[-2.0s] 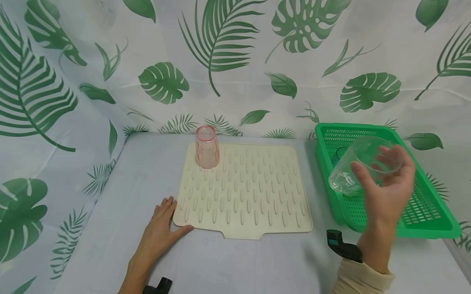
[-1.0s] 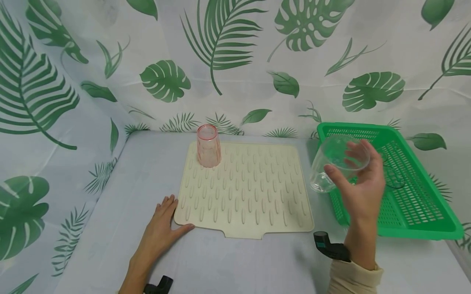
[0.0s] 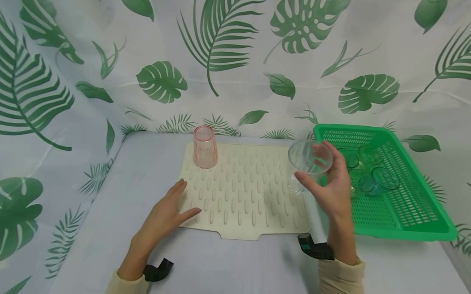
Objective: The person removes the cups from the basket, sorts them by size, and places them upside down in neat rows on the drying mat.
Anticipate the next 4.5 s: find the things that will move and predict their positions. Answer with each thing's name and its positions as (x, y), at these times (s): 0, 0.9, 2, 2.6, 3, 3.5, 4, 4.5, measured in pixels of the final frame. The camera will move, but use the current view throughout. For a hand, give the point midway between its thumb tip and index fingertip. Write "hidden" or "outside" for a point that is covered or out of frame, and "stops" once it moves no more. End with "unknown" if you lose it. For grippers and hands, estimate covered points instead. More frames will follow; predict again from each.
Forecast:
tall clear glass: (307, 165) (278, 169) (242, 188) (235, 194) (232, 194) (227, 192) (222, 188) (229, 183)
left hand: (201, 195) (239, 182) (243, 188) (243, 193) (241, 194) (235, 190) (226, 185) (216, 183)
right hand: (317, 158) (287, 165) (251, 186) (245, 194) (239, 198) (228, 206) (235, 203) (257, 189)

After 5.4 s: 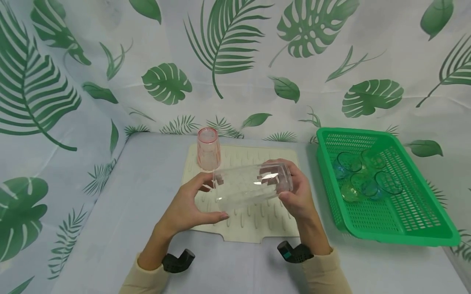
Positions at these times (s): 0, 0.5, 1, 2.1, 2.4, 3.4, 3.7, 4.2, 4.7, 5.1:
tall clear glass: (252, 183) (254, 181) (255, 173) (251, 161) (250, 159) (245, 154) stops
left hand: (233, 197) (219, 193) (202, 199) (193, 212) (193, 213) unknown
right hand: (281, 175) (282, 171) (273, 160) (262, 146) (261, 146) (255, 141) (255, 141) (256, 140) (262, 138) (272, 139)

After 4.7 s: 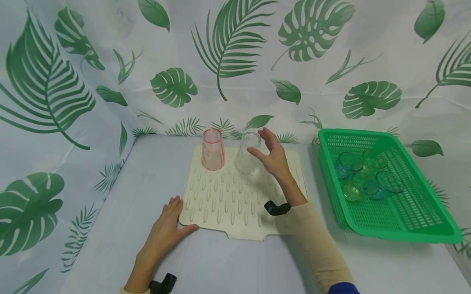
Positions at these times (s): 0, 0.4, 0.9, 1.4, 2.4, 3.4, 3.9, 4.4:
right hand: (265, 139) (275, 139) (291, 140) (310, 141) (354, 151) (381, 164) (373, 173) (371, 177)

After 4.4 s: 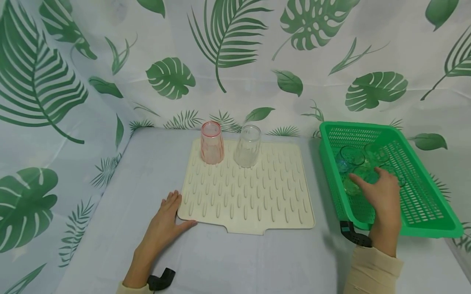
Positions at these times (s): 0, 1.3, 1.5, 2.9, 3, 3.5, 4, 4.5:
small yellow-green glass: (354, 181) (356, 182) (356, 182) (377, 166) (376, 165) (373, 163) (364, 161) (351, 160)
right hand: (373, 171) (366, 179) (366, 179) (392, 161) (392, 161) (388, 158) (377, 156) (364, 155)

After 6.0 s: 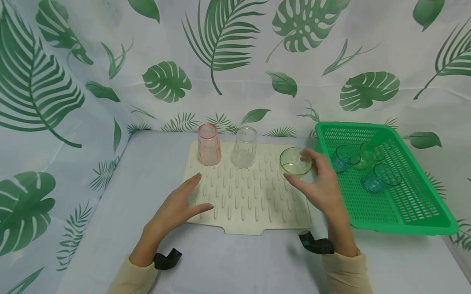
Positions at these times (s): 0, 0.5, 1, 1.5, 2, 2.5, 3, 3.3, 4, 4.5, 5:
small yellow-green glass: (295, 163) (273, 170) (256, 180) (243, 191) (238, 198) (236, 197) (234, 195) (234, 192) (242, 189) (243, 189) (236, 181)
left hand: (215, 190) (231, 185) (239, 189) (244, 193) (246, 197) (245, 198) (241, 195) (236, 194) (224, 192) (205, 199) (197, 205)
right hand: (303, 162) (281, 170) (263, 181) (249, 191) (247, 199) (241, 202) (237, 203) (247, 198) (256, 188) (253, 185) (245, 175)

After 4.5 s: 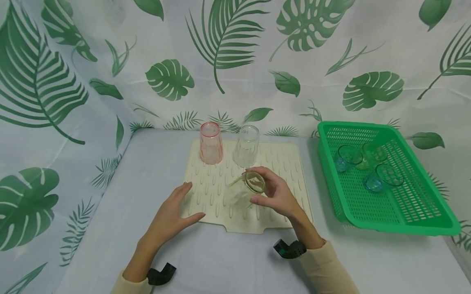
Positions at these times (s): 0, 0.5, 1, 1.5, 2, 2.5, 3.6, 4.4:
small yellow-green glass: (245, 188) (238, 179) (221, 176) (213, 172) (210, 171) stops
left hand: (207, 198) (199, 203) stops
right hand: (255, 183) (248, 173) (228, 169) (221, 166) (219, 166) (218, 164) (225, 156) (263, 143)

